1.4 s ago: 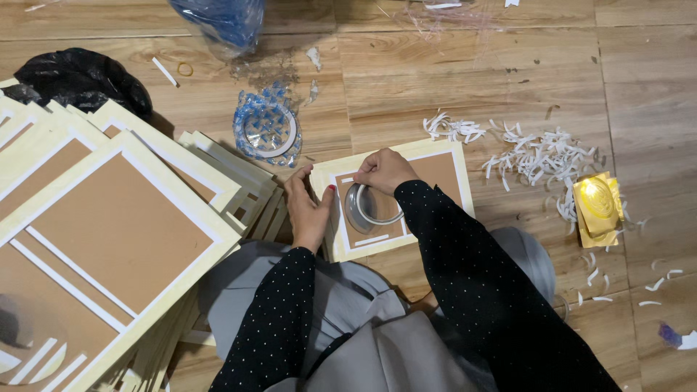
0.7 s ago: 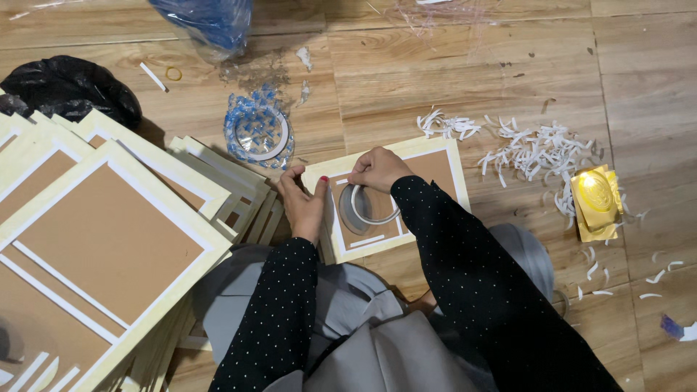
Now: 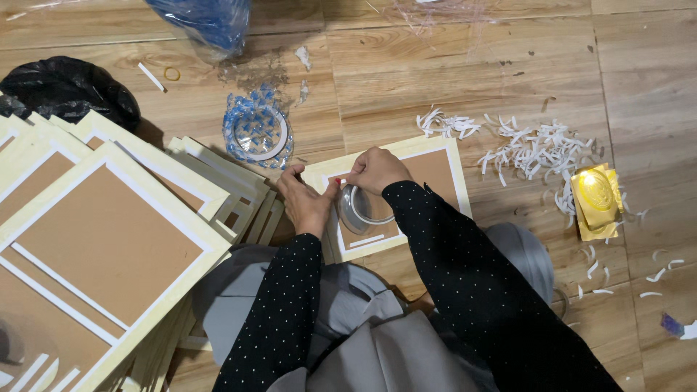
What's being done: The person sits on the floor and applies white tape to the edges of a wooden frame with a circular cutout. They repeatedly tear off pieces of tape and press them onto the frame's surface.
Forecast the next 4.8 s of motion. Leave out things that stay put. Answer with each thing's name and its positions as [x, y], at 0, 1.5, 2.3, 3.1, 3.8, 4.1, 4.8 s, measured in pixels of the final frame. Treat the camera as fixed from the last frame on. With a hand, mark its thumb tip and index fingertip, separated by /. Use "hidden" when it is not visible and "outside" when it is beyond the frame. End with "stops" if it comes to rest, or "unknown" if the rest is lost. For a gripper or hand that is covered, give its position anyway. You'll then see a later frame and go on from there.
white tape roll: [372, 203] [395, 199] [414, 156] [463, 287] [458, 260] [472, 275] [384, 262]
cream and brown frame with oval cutout: [390, 197] [390, 197] [390, 197] [391, 198] [394, 195] [301, 196] [57, 314]
left hand: [336, 181]/[300, 167] [335, 183]/[302, 169] [360, 198]/[368, 184] [345, 240]/[318, 221] [355, 238]/[343, 222] [194, 279]/[195, 274] [328, 307]/[324, 283]
right hand: [349, 182]/[353, 180] [373, 177]/[375, 173] [369, 164]/[367, 165] [446, 232]/[473, 222] [456, 217]/[467, 214] [470, 249]/[470, 243] [366, 257]/[367, 247]

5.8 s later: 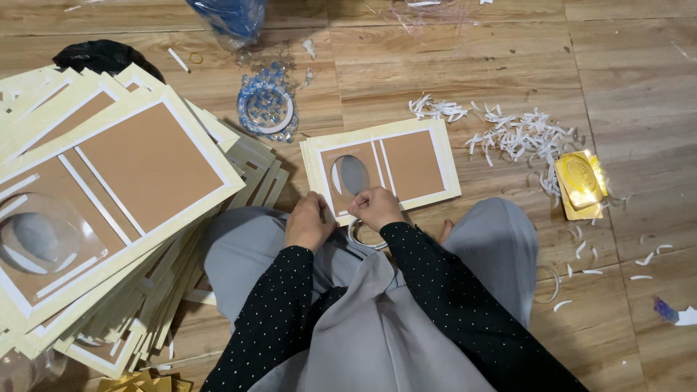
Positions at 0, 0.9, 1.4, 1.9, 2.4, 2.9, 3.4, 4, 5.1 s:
white tape roll: [368, 234] [396, 230] [395, 230] [393, 231] [389, 228] [419, 202] [416, 289] [407, 254] [349, 179]
small grey cutter blade: [323, 212] hidden hidden hidden [329, 200] hidden hidden [323, 198] hidden
left hand: [334, 225]/[323, 209] [338, 213]/[322, 207] [339, 213]/[323, 208] [340, 214]/[323, 208] [340, 216]/[320, 195] [358, 228]/[366, 211] [351, 221]/[353, 214] [331, 198]/[326, 189] [320, 158]/[308, 159]
right hand: [352, 210]/[351, 207] [378, 218]/[382, 212] [376, 212]/[380, 209] [377, 211]/[379, 208] [375, 208]/[379, 206] [374, 202]/[372, 204] [388, 237]/[394, 227] [385, 249]/[385, 244] [337, 152]/[338, 150]

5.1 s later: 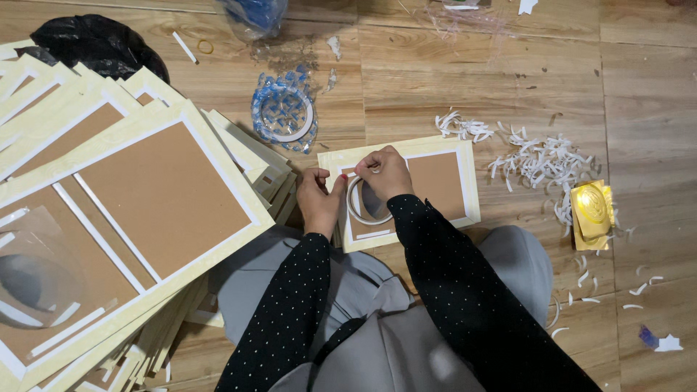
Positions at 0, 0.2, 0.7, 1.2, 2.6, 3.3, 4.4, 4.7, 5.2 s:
white tape roll: [369, 200] [368, 201] [409, 185] [405, 195] [463, 276] [440, 258] [386, 254] [387, 253] [420, 251]
cream and brown frame with oval cutout: [403, 194] [403, 194] [403, 194] [403, 194] [405, 191] [166, 144] [79, 224] stops
left hand: [342, 178]/[327, 177] [346, 176]/[325, 175] [346, 175]/[326, 172] [347, 174]/[326, 173] [348, 228]/[331, 204] [27, 263]/[21, 262] [342, 235]/[341, 227] [359, 234]/[342, 229] [360, 233]/[342, 228]
right hand: [359, 171]/[360, 168] [359, 171]/[360, 168] [384, 169]/[387, 166] [385, 171]/[389, 169] [440, 228]/[473, 207] [429, 244]/[429, 236] [371, 233]/[371, 229] [369, 234]/[370, 231] [397, 234]/[401, 226]

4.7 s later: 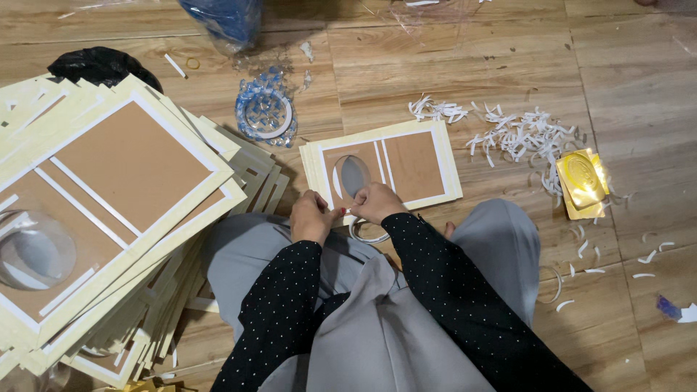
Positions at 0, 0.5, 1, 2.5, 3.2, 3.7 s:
white tape roll: [370, 229] [399, 222] [401, 235] [416, 198] [449, 218] [446, 242]
left hand: [341, 212]/[325, 209] [341, 210]/[324, 207] [342, 211]/[326, 208] [360, 229]/[373, 208] [365, 237]/[374, 208] [338, 217]/[318, 194]
right hand: [351, 211]/[353, 211] [375, 207]/[380, 201] [381, 210]/[382, 207] [375, 199]/[376, 198] [461, 171]/[465, 174] [446, 185]/[450, 200]

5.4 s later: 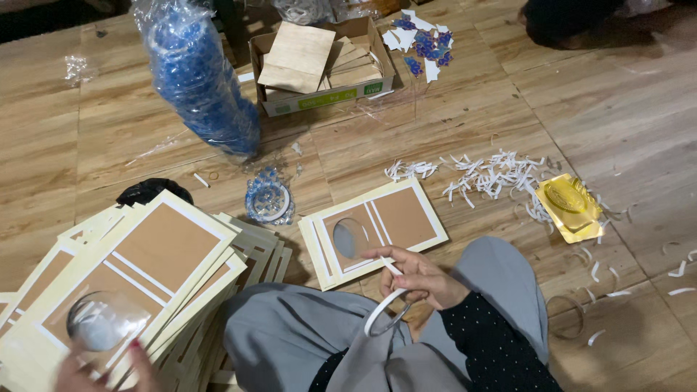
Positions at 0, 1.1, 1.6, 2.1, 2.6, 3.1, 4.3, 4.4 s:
white tape roll: [389, 313] [389, 351] [390, 306] [372, 278] [430, 286] [414, 288] [403, 308] [403, 309]
left hand: [133, 339]/[87, 332] [360, 322]/[365, 321] [329, 289]/[327, 275] [335, 277]/[333, 272] [343, 282]/[354, 265] [340, 287]/[348, 267] [346, 303]/[344, 285] [346, 303]/[344, 286]
right hand: [393, 281]/[362, 258] [371, 328]/[374, 329] [370, 283]/[373, 286] [353, 264]/[357, 263] [411, 238]/[427, 230] [392, 258]/[406, 236] [383, 290]/[380, 267] [383, 290]/[380, 268]

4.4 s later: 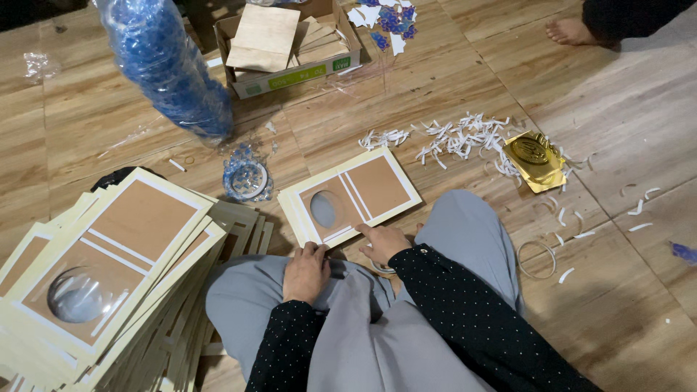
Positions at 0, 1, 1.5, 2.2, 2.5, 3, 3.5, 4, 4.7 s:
white tape roll: [382, 265] [388, 240] [365, 223] [334, 197] [333, 196] [331, 196] [345, 188] [348, 195] [344, 194]
left hand: [327, 265]/[324, 249] [327, 266]/[327, 256] [328, 259]/[325, 250] [289, 204]/[289, 200] [291, 201]/[290, 199] [303, 192]/[289, 199] [303, 191]/[290, 198] [301, 191]/[288, 197] [319, 196]/[321, 181]
right hand: [362, 248]/[358, 229] [370, 232]/[374, 230] [344, 208]/[345, 207] [311, 190]/[313, 191] [310, 190]/[313, 190] [309, 188]/[314, 189] [324, 181]/[324, 179] [330, 183]/[332, 182] [326, 176]/[330, 180]

